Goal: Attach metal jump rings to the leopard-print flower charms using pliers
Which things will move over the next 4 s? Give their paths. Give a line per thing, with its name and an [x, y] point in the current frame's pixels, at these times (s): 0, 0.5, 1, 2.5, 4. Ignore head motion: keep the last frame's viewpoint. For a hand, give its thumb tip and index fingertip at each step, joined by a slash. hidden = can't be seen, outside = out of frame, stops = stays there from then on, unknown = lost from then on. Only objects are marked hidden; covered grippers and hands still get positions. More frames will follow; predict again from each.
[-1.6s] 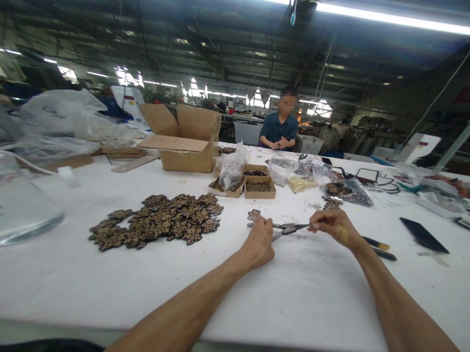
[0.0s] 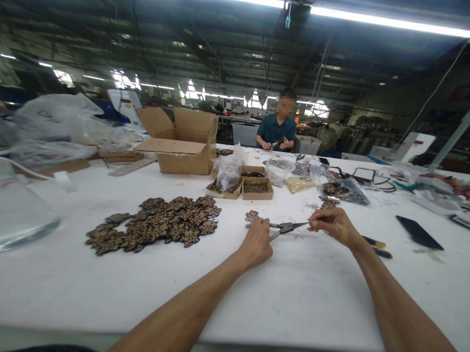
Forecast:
left hand: [264, 246]/[272, 228] [264, 248]/[273, 228] [266, 247]/[275, 227] [264, 242]/[272, 224] [256, 235]/[264, 223]
right hand: [313, 224]/[311, 222] [313, 227]/[309, 225] [315, 226]/[309, 224] [297, 233]/[294, 224] [306, 228]/[302, 224]

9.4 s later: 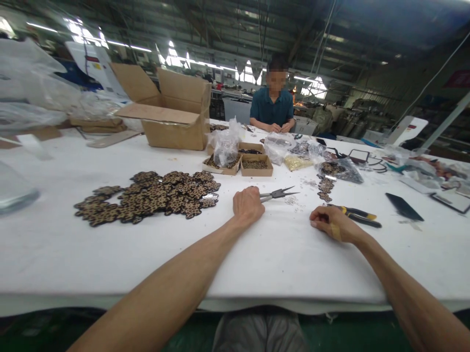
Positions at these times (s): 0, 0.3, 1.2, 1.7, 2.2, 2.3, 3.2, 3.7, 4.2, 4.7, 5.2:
leopard-print flower charm: hidden hidden [299, 184] [305, 185] [306, 189] [305, 189] [304, 190] [302, 194] [304, 199] [303, 198] [295, 199]
left hand: [256, 203]/[257, 198] [257, 204]/[258, 198] [251, 203]/[254, 200] [256, 207]/[264, 181] [253, 212]/[257, 180] [254, 211]/[257, 180] [254, 213]/[259, 181] [252, 211]/[262, 185] [253, 211]/[266, 186] [252, 208]/[263, 195] [250, 209]/[260, 187]
right hand: [315, 225]/[313, 223] [316, 226]/[314, 225] [301, 187]/[302, 185] [306, 187]/[305, 185] [307, 189]/[306, 186] [307, 189]/[306, 187] [305, 191]/[303, 188] [304, 195]/[301, 192] [309, 200]/[304, 197] [308, 197]/[303, 194] [298, 201]/[293, 193]

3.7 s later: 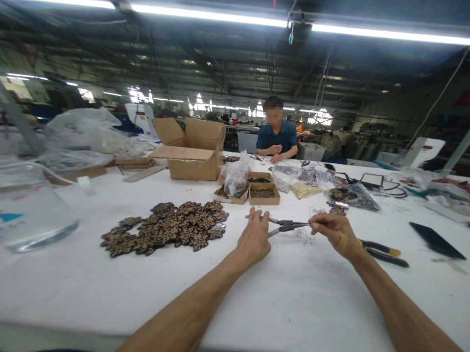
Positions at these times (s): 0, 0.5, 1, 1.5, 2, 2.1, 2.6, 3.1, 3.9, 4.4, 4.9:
gray metal needle-nose pliers: [286, 226] [289, 229] [287, 229] [286, 229] [285, 228] [284, 228] [287, 227] [302, 233] [294, 228] stops
left hand: [261, 242]/[271, 214] [262, 242]/[275, 215] [261, 239]/[271, 225] [259, 240]/[269, 217] [259, 239]/[266, 219] [259, 239]/[265, 220] [261, 241]/[268, 223] [287, 256]/[280, 237] [274, 244]/[277, 244] stops
right hand: [313, 226]/[310, 223] [318, 232]/[313, 227] [317, 228]/[312, 224] [307, 233]/[302, 223] [307, 228]/[306, 224] [311, 228]/[310, 224] [318, 228]/[313, 222] [322, 227]/[318, 228] [335, 245]/[333, 246] stops

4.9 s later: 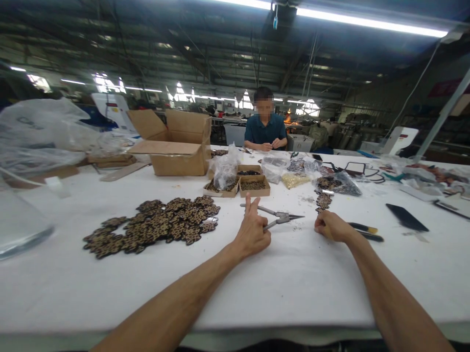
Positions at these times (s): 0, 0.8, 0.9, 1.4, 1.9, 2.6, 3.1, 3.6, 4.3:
left hand: [263, 233]/[266, 234] [263, 234]/[265, 236] [263, 234]/[265, 236] [263, 235]/[264, 236] [261, 235]/[264, 235] [263, 236]/[264, 237] [263, 237]/[265, 238] [278, 230]/[265, 229] [282, 228]/[269, 229]
right hand: [318, 230]/[318, 232] [306, 219]/[307, 217] [306, 219]/[307, 217] [306, 222]/[306, 220] [306, 225]/[306, 220] [306, 225]/[304, 221] [308, 225]/[306, 219] [302, 227]/[301, 223] [301, 223]/[299, 219]

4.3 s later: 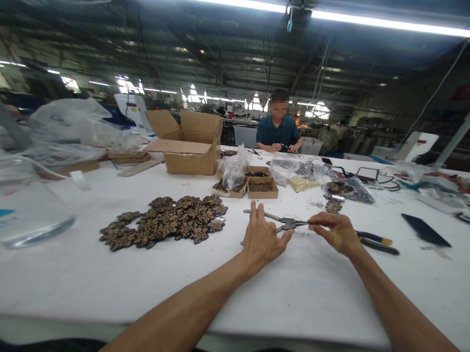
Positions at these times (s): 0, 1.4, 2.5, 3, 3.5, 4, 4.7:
gray metal needle-nose pliers: [289, 224] [291, 224] [290, 223] [291, 225] [292, 225] [293, 225] [296, 230]
left hand: [291, 232]/[277, 231] [295, 232]/[281, 229] [293, 230]/[277, 230] [293, 231]/[277, 233] [293, 231]/[278, 234] [295, 232]/[280, 238] [291, 239]/[285, 242]
right hand: [311, 228]/[310, 224] [310, 227]/[307, 224] [311, 224]/[307, 221] [313, 226]/[309, 222] [317, 225]/[313, 222] [318, 225]/[315, 219] [296, 242]/[291, 227]

